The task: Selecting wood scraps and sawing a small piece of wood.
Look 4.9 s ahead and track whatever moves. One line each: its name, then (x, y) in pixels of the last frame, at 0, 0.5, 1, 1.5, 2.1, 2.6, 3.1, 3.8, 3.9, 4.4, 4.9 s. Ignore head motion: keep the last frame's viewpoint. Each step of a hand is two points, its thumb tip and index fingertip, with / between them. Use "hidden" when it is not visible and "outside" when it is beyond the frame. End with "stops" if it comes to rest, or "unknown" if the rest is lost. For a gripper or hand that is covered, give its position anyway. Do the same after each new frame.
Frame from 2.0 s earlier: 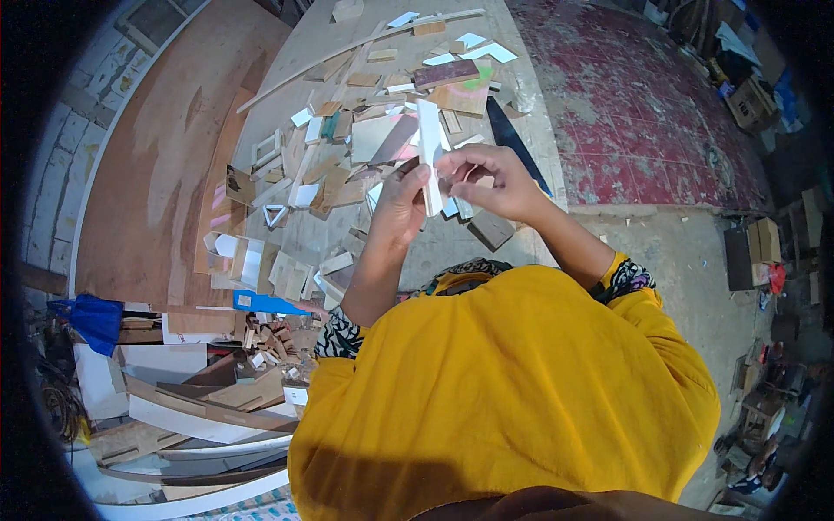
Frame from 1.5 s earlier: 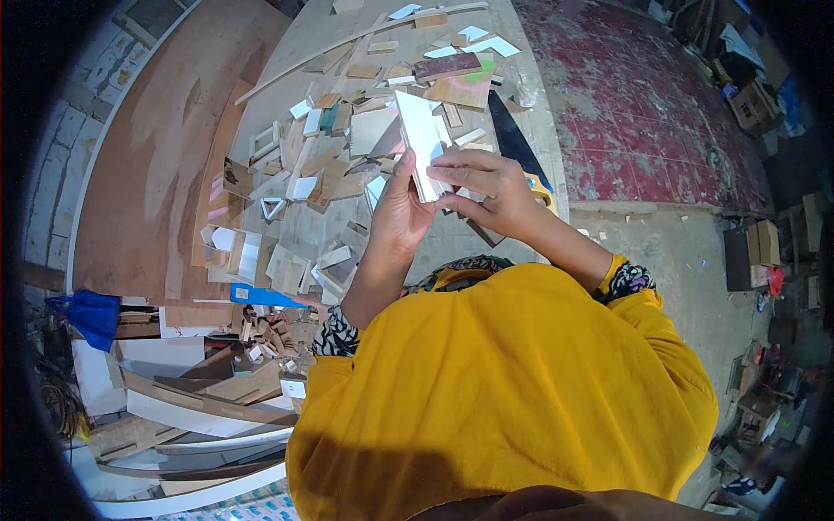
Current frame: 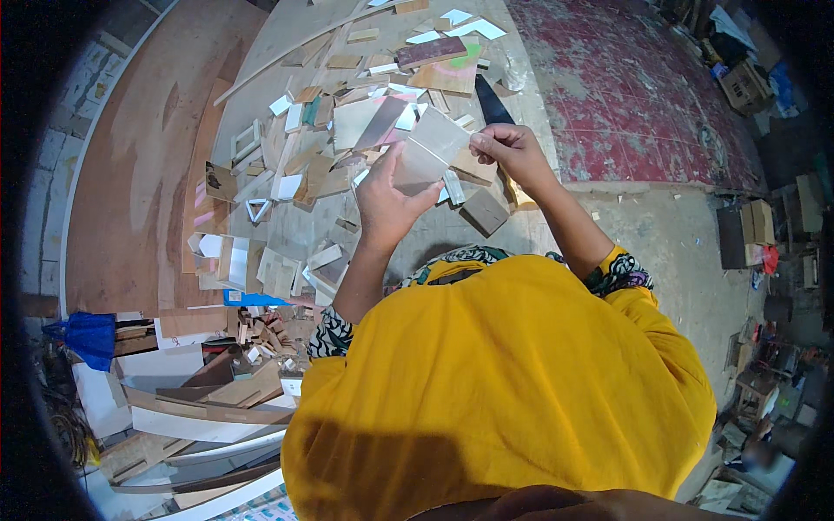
pale joined plywood pieces: (429, 148) (435, 172) (419, 186) (430, 229) (426, 216) (428, 194) hidden hidden hidden (407, 173) (401, 171)
small wood-grain rectangular panel: (483, 211) (483, 211) (483, 211) (463, 202) (440, 191) (454, 180) (456, 178) (435, 155) (431, 151) (420, 165) (382, 180)
left hand: (435, 185)/(403, 142) (430, 203)/(410, 162) (419, 214)/(397, 180) (431, 258)/(410, 224) (436, 237)/(418, 198) (437, 209)/(419, 168) (412, 204)/(412, 178) (404, 192)/(391, 153) (414, 203)/(380, 140) (448, 226)/(396, 121) (427, 204)/(375, 129)
right hand: (474, 140)/(473, 149) (473, 157)/(472, 158) (484, 198)/(492, 181) (452, 206)/(449, 175) (438, 211)/(434, 198) (453, 191)/(454, 170) (485, 169)/(465, 134) (471, 146)/(460, 117) (468, 145)/(450, 118) (457, 160)/(426, 131) (445, 205)/(416, 113)

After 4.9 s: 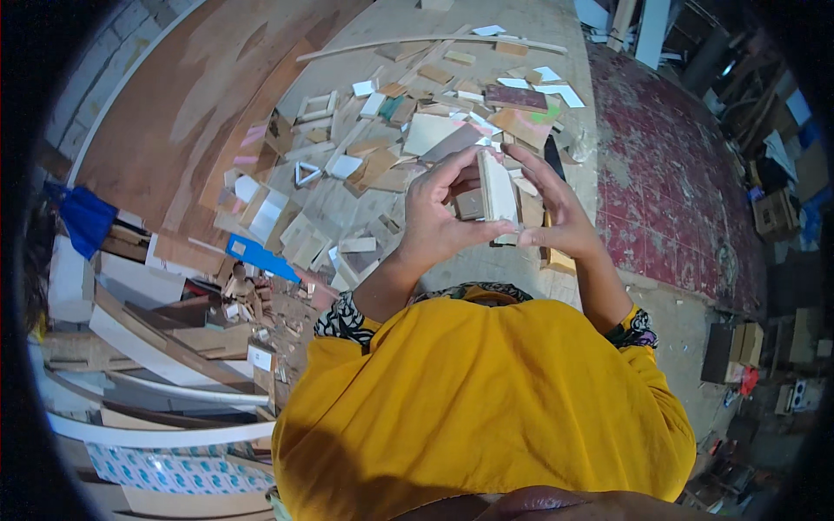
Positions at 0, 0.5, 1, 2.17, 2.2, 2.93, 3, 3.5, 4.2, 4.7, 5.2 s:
pale joined plywood pieces: (493, 191) (477, 209) (475, 234) (452, 238) (454, 238) (453, 233) (452, 234) (465, 255) (459, 253) (469, 253) (455, 242)
small wood-grain rectangular panel: (502, 191) (484, 215) (482, 241) hidden hidden hidden hidden hidden hidden hidden hidden
long narrow wood strip: (503, 180) (503, 180) (503, 180) (499, 203) (500, 201) (491, 170) (491, 173) (489, 226) (506, 226) (504, 231) (528, 216)
left hand: (508, 229)/(488, 147) (482, 225)/(476, 190) (474, 225)/(473, 215) (457, 245)/(445, 232) (459, 249)/(445, 230) (449, 210)/(456, 215) (447, 209)/(455, 214) (448, 228)/(458, 232) (463, 243)/(467, 244) (468, 248)/(466, 236) (454, 234)/(456, 223)
right hand: (515, 236)/(519, 149) (488, 249)/(481, 210) (481, 256)/(477, 240) (489, 180)/(502, 178) (489, 180)/(502, 177) (501, 149)/(487, 146) (497, 151)/(486, 149) (488, 217)/(494, 210) (507, 211)/(504, 210) (509, 240)/(511, 238) (529, 209)/(534, 210)

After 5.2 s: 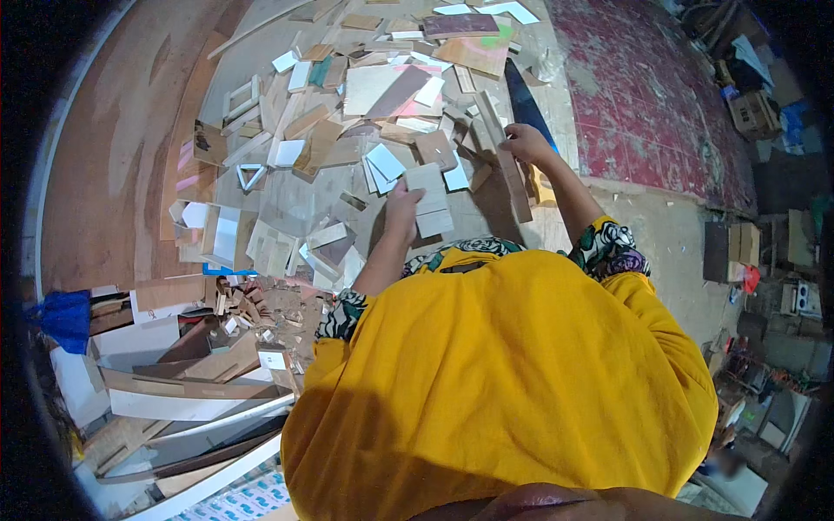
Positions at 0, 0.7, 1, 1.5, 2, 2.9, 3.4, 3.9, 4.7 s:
pale joined plywood pieces: (429, 199) (421, 213) (439, 205) (448, 212) stops
long narrow wood strip: (503, 156) (469, 169) stops
brown plywood board: (485, 135) (486, 139) (485, 141) (465, 120) (404, 159) (228, 210) (193, 238) (192, 241) (191, 245)
left hand: (425, 191)/(424, 178) (415, 203)/(415, 188) (434, 201)/(425, 176) (440, 189)/(430, 167) (401, 165)/(402, 158) (226, 218)/(230, 216) (206, 237)/(209, 249) (213, 239)/(215, 253) (215, 235)/(220, 246)
right hand: (501, 145)/(506, 144) (498, 154)/(500, 131) (499, 139)/(501, 126) (472, 125)/(459, 128) (440, 152)/(430, 167) (466, 175)/(462, 166) (527, 159)/(525, 154) (531, 158)/(532, 154) (536, 160)/(537, 155)

